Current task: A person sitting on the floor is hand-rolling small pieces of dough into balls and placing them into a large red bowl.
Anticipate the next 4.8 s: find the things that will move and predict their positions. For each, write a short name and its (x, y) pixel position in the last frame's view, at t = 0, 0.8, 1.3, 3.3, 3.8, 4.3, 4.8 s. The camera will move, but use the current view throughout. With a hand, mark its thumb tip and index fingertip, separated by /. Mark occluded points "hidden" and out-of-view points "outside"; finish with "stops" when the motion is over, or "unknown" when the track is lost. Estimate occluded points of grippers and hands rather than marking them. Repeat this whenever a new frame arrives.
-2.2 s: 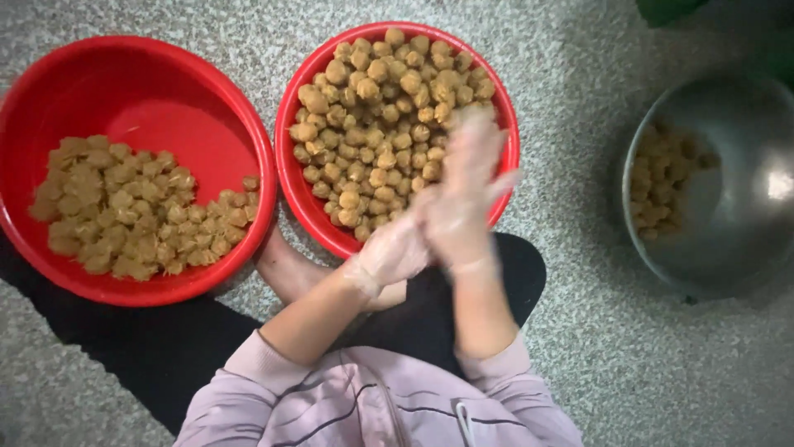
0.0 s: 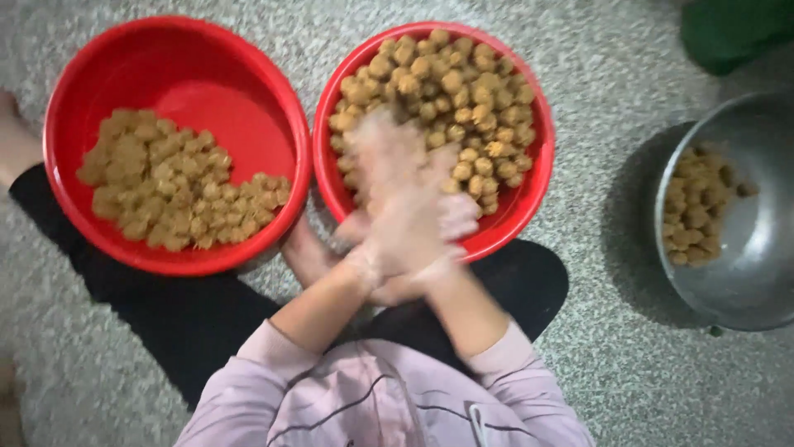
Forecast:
left hand: (391, 198)/(410, 176) (295, 171)/(278, 176) (293, 174)/(278, 164) (331, 173)/(384, 162) (284, 165)/(271, 165) (281, 177)/(264, 178) (248, 159)/(229, 144)
right hand: (334, 226)/(361, 159) (474, 175)/(515, 121) (493, 175)/(519, 130) (406, 179)/(441, 125) (512, 169)/(499, 128) (483, 174)/(481, 138) (467, 183)/(458, 153)

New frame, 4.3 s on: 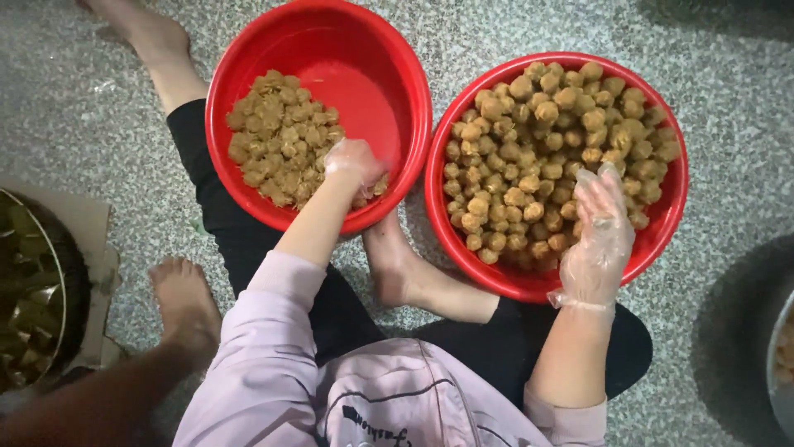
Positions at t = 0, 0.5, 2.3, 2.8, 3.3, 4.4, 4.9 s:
left hand: (376, 166)/(360, 162) (355, 144)/(342, 126) (402, 252)/(401, 199) (448, 185)/(462, 190) (353, 117)/(357, 105) (405, 168)/(408, 155) (490, 186)/(513, 197)
right hand: (599, 214)/(601, 174) (576, 218)/(572, 184) (432, 230)/(500, 147) (450, 245)/(484, 185) (613, 199)/(648, 138) (550, 222)/(572, 162) (469, 245)/(531, 160)

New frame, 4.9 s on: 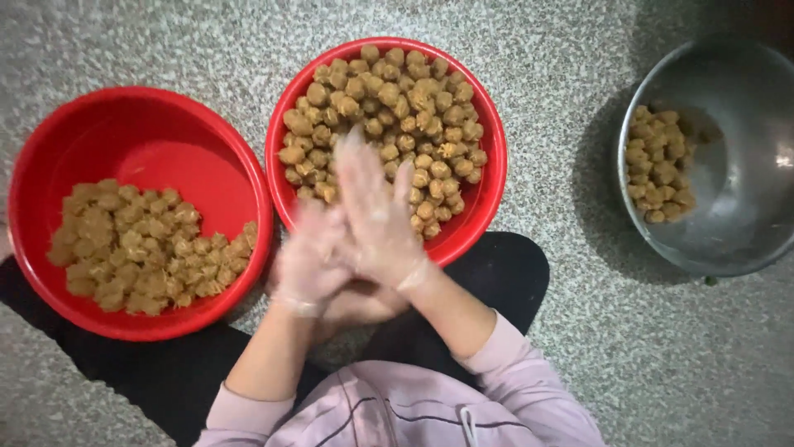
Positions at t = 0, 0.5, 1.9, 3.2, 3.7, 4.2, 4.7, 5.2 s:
left hand: (307, 207)/(336, 204) (287, 230)/(303, 208) (254, 249)/(247, 248) (310, 213)/(352, 194) (297, 321)/(278, 236) (360, 222)/(395, 197) (220, 244)/(224, 219) (231, 249)/(225, 246)
right hand: (307, 273)/(318, 170) (267, 321)/(255, 232) (439, 154)/(429, 134) (309, 278)/(311, 194) (284, 278)/(300, 182) (422, 184)/(454, 117) (475, 146)/(483, 119) (465, 148)/(479, 115)

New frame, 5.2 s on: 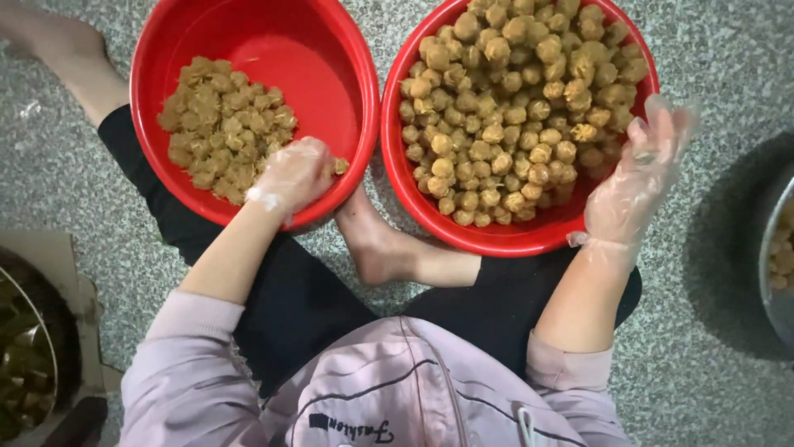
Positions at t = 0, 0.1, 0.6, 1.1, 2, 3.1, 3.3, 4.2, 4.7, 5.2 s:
left hand: (324, 168)/(319, 163) (322, 164)/(315, 151) (397, 163)/(459, 136) (411, 150)/(442, 166) (424, 166)/(451, 154) (301, 163)/(311, 167) (281, 161)/(293, 165) (267, 162)/(261, 145) (353, 147)/(350, 150) (352, 168)/(338, 175)
right hand: (635, 140)/(667, 107) (639, 153)/(673, 106) (368, 264)/(393, 165) (411, 228)/(451, 137) (502, 203)/(512, 158) (420, 191)/(413, 154) (455, 233)/(443, 193) (555, 174)/(564, 139) (555, 173)/(586, 126) (494, 156)/(504, 132)

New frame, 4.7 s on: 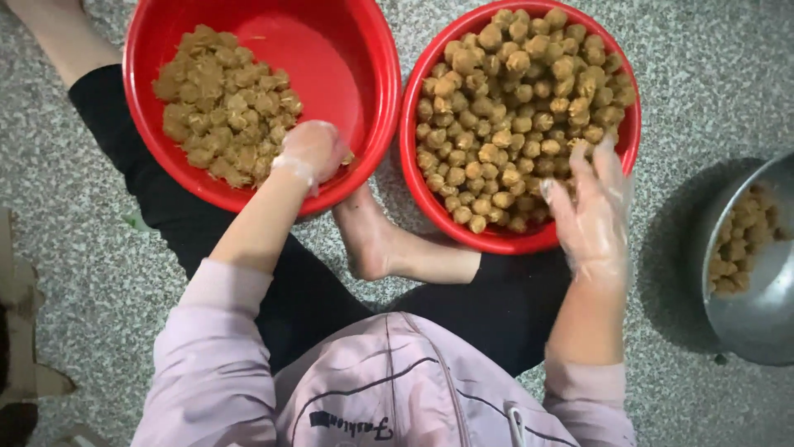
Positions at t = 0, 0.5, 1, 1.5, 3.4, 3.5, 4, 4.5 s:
left hand: (342, 147)/(337, 150) (341, 168)/(325, 174) (354, 156)/(353, 123) (421, 148)/(453, 141) (447, 226)/(461, 196) (440, 182)/(451, 159) (478, 220)/(469, 193) (398, 147)/(387, 117)
right hand: (543, 188)/(572, 149) (494, 168)/(504, 146) (495, 169)/(489, 129) (440, 175)/(484, 112) (417, 175)/(482, 93) (467, 159)/(526, 107) (536, 164)/(541, 148) (543, 168)/(548, 149)

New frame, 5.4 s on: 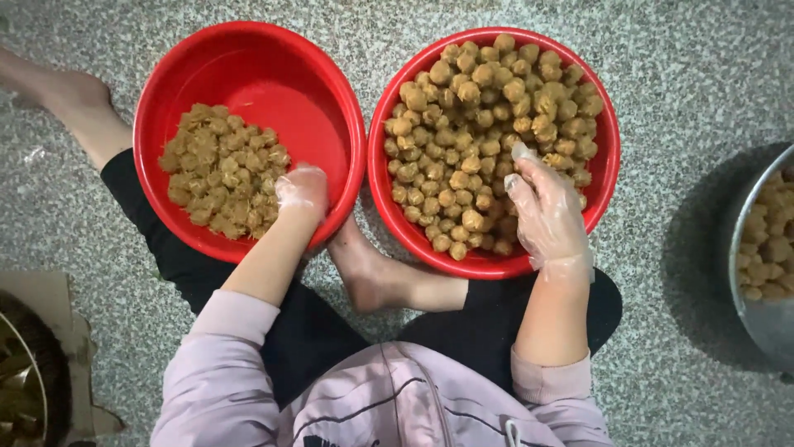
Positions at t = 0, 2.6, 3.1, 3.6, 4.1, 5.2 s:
small brown dough piece: hidden (319, 183) (319, 183) (371, 205) (423, 227) hidden
left hand: (314, 188)/(310, 185) (428, 205)/(423, 189) (349, 176)/(390, 159) (324, 184)/(301, 180) (402, 188)/(443, 179) (413, 192)/(439, 201)
right hand: (504, 179)/(513, 159) (380, 230)/(400, 153) (468, 190)/(509, 122) (488, 190)/(492, 153) (393, 263)/(415, 166) (404, 225)/(428, 160)

